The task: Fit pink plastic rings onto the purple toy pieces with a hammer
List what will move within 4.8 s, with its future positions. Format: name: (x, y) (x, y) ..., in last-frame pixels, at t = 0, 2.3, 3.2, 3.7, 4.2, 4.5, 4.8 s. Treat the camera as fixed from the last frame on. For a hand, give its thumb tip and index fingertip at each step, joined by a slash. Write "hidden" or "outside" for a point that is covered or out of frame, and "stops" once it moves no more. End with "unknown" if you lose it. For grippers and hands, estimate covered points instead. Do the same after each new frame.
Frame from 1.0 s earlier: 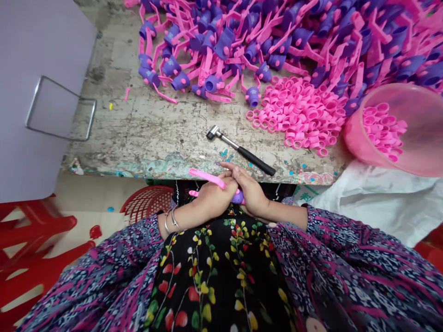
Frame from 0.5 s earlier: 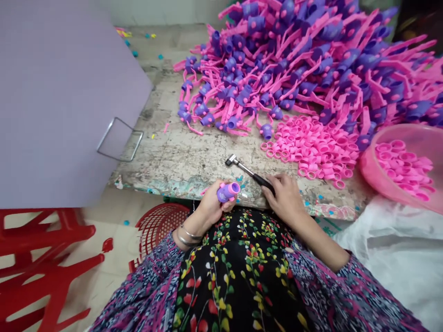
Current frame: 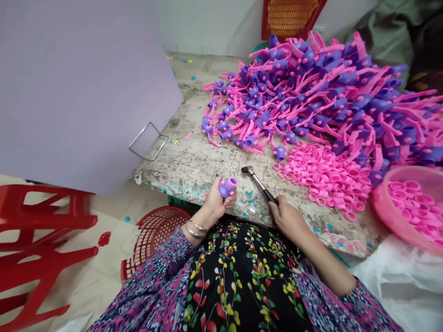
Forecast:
small hammer with black handle: (263, 188) (267, 192) (284, 187) (267, 185) (261, 186) stops
purple toy piece with pink legs: (226, 188) (228, 175) (229, 177) (229, 182) (247, 194) (320, 193) outside
left hand: (223, 176)/(230, 193) (226, 167)/(229, 178) (227, 167)/(229, 177) (231, 173)/(232, 185) (253, 181)/(257, 182) (289, 224)/(295, 217) (277, 219)/(281, 219)
right hand: (271, 202)/(273, 202) (280, 209)/(275, 196) (288, 208)/(283, 191) (275, 198)/(274, 188) (245, 211)/(255, 183) (313, 200)/(304, 193) (426, 253)/(437, 252)

